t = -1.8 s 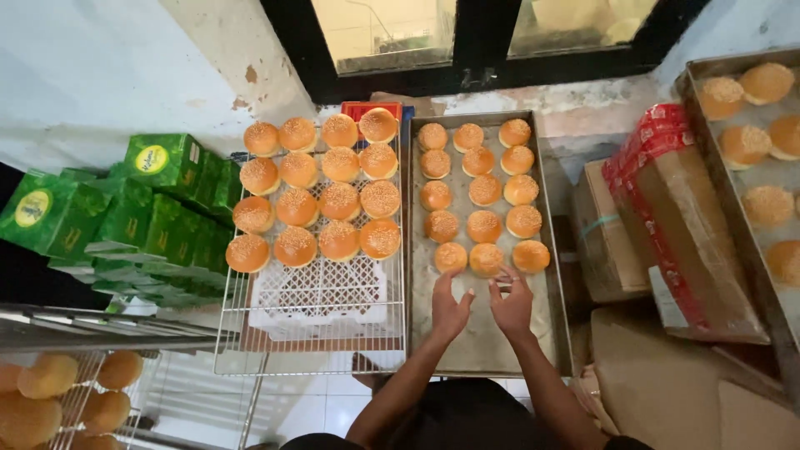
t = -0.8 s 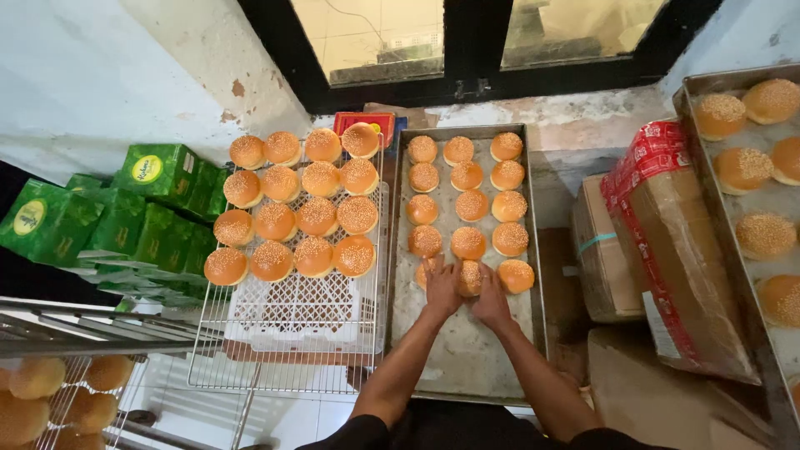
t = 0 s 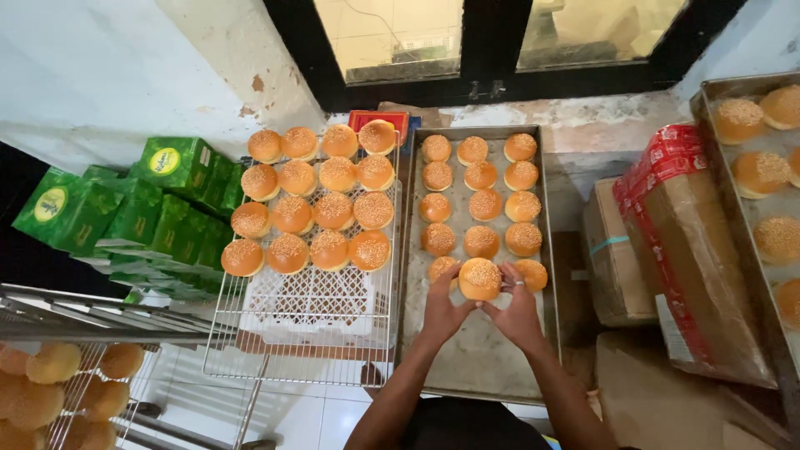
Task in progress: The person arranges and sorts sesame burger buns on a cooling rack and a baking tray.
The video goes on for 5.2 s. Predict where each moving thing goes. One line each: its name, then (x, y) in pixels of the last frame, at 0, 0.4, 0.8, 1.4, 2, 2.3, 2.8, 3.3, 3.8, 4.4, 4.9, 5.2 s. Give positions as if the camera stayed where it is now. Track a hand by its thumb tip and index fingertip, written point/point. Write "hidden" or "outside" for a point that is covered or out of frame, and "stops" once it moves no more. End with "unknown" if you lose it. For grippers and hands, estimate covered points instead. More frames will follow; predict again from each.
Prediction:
sesame burger bun: (480, 279) (439, 273) (386, 279) (367, 289) stops
sesame burger bun: (441, 270) (441, 270) (441, 270) (441, 270) (441, 270) (441, 270) (441, 270) (441, 270) (441, 270) (446, 272) (451, 275) (457, 277)
left hand: (482, 303)/(460, 263) (435, 300)/(406, 276) (374, 307)/(346, 287) (349, 316)/(326, 291) (350, 317)/(332, 293) (352, 316)/(333, 289) (348, 329)/(316, 278) (408, 347)/(374, 284) (472, 321)/(445, 275) (462, 294)/(432, 264) (463, 301)/(434, 267) (461, 307)/(434, 272)
right hand: (476, 302)/(504, 260) (429, 302)/(450, 261) (370, 309)/(389, 267) (341, 315)/(361, 278) (339, 317)/(363, 279) (339, 317)/(363, 279) (362, 321)/(398, 278) (397, 329)/(449, 280) (443, 316)/(483, 271) (450, 298)/(464, 263) (459, 298)/(468, 264) (457, 305)/(473, 271)

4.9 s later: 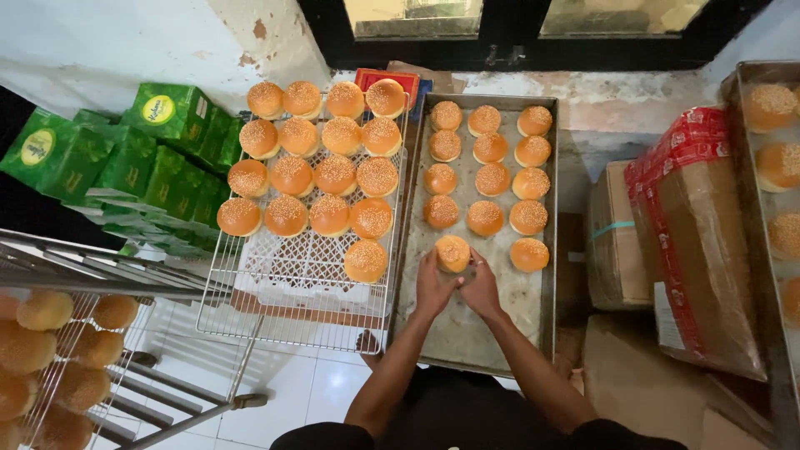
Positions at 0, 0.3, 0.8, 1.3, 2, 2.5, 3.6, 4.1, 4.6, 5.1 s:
sesame burger bun: (452, 254) (458, 257) (432, 261) (355, 268) (310, 264) (318, 258) (312, 262) stops
left hand: (463, 281)/(436, 245) (460, 288)/(436, 251) (427, 294)/(401, 255) (343, 302)/(310, 272) (288, 291)/(267, 260) (297, 284)/(276, 253) (340, 305)/(311, 269) (430, 315)/(412, 274) (492, 284)/(492, 257) (497, 276)/(504, 246)
right hand: (459, 278)/(470, 245) (457, 285)/(475, 253) (424, 292)/(450, 260) (340, 300)/(361, 264) (283, 295)/(306, 264) (290, 296)/(308, 267) (352, 301)/(365, 274) (441, 301)/(472, 273) (502, 281)/(526, 277) (504, 273)/(529, 262)

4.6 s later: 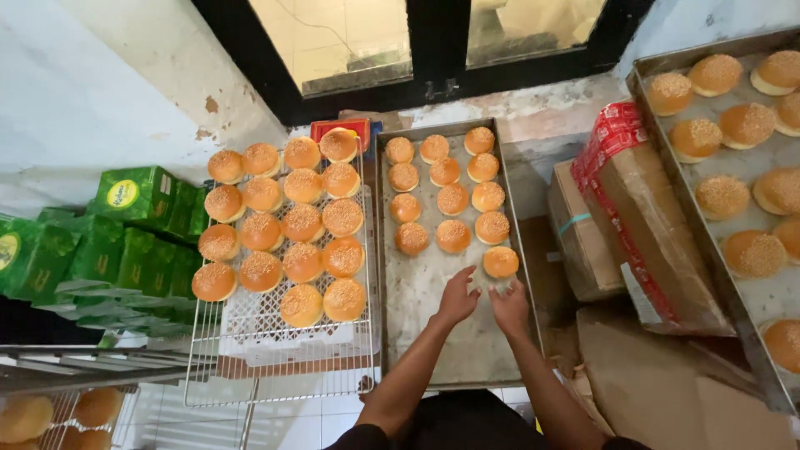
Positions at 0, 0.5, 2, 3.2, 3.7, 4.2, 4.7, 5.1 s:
sesame burger bun: (500, 261) (497, 262) (460, 276) (252, 312) (240, 313) (248, 316) stops
left hand: (480, 291)/(474, 265) (484, 283)/(483, 253) (458, 301)/(436, 267) (234, 341)/(204, 318) (220, 339)/(198, 318) (226, 340)/(205, 319) (225, 339)/(203, 316) (224, 337)/(195, 316)
right hand: (489, 287)/(511, 279) (490, 280)/(510, 265) (452, 302)/(480, 272) (227, 343)/(245, 299) (209, 343)/(220, 304) (217, 343)/(228, 306) (224, 345)/(232, 305) (252, 323)/(252, 318)

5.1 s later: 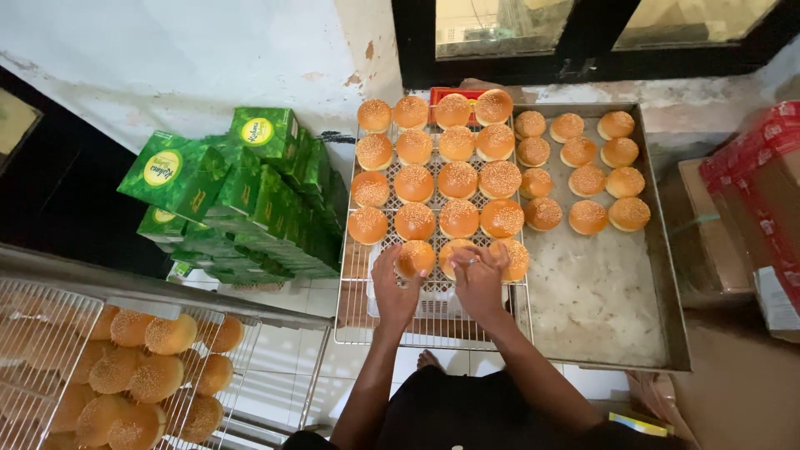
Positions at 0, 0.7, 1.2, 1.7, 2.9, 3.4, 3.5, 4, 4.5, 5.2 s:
sesame burger bun: (588, 216) (588, 216) (588, 216) (592, 222) (621, 226) (615, 230) (611, 229) (532, 228) (435, 238) (357, 261)
left hand: (423, 273)/(399, 248) (566, 274)/(541, 233) (644, 257)/(625, 222) (618, 249)/(606, 203) (669, 243)/(637, 203) (660, 255)/(627, 210) (651, 255)/(615, 208) (551, 255)/(521, 216) (439, 265)/(411, 228) (355, 286)/(327, 256)
right hand: (452, 264)/(451, 259) (567, 266)/(593, 234) (652, 257)/(681, 230) (626, 234)/(646, 204) (656, 244)/(672, 209) (661, 253)/(676, 214) (654, 254)/(672, 214) (561, 254)/(576, 214) (450, 262)/(458, 223) (355, 288)/(362, 242)

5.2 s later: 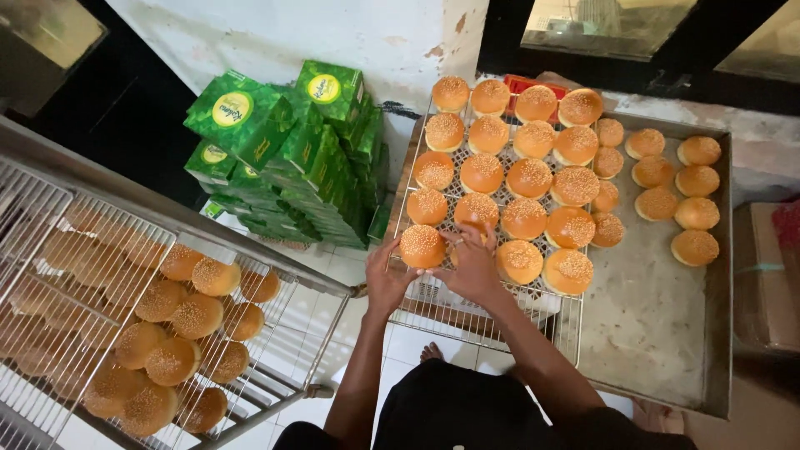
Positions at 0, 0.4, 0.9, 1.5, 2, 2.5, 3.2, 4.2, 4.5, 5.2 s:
sesame burger bun: (606, 230) (606, 230) (606, 230) (606, 230) (606, 230) (606, 230) (608, 234) (691, 264) (697, 276) (600, 300)
left hand: (423, 273)/(400, 238) (424, 270)/(400, 235) (444, 264)/(413, 227) (586, 301)/(566, 246) (700, 321)/(682, 261) (681, 279)/(665, 248) (642, 261)/(605, 228) (726, 291)/(695, 253) (733, 310)/(699, 264) (618, 334)/(587, 290)
right hand: (427, 276)/(442, 232) (430, 269)/(440, 231) (452, 264)/(463, 252) (569, 287)/(602, 250) (689, 308)/(733, 278) (696, 282)/(722, 254) (636, 258)/(640, 228) (722, 289)/(742, 265) (730, 306)/(754, 280) (615, 336)/(645, 289)

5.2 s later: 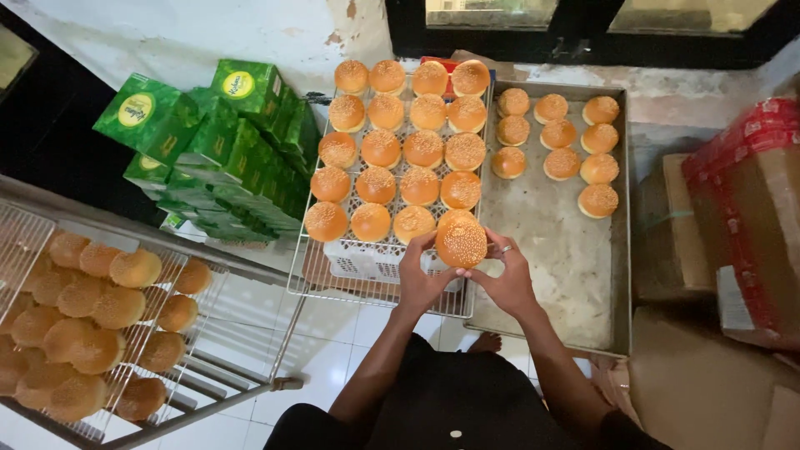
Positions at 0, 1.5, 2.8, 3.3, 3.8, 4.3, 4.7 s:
sesame burger bun: (461, 244) (448, 272) (457, 266) stops
left hand: (463, 269)/(436, 233) (441, 299)/(425, 259) (568, 303)/(531, 236) (604, 248)/(587, 217) (595, 213)/(575, 183) (576, 216)/(569, 186) (587, 215)/(575, 189)
right hand: (463, 271)/(485, 227) (447, 299)/(468, 259) (557, 287)/(606, 241) (594, 246)/(632, 221) (578, 216)/(624, 201) (579, 213)/(609, 201) (587, 212)/(615, 200)

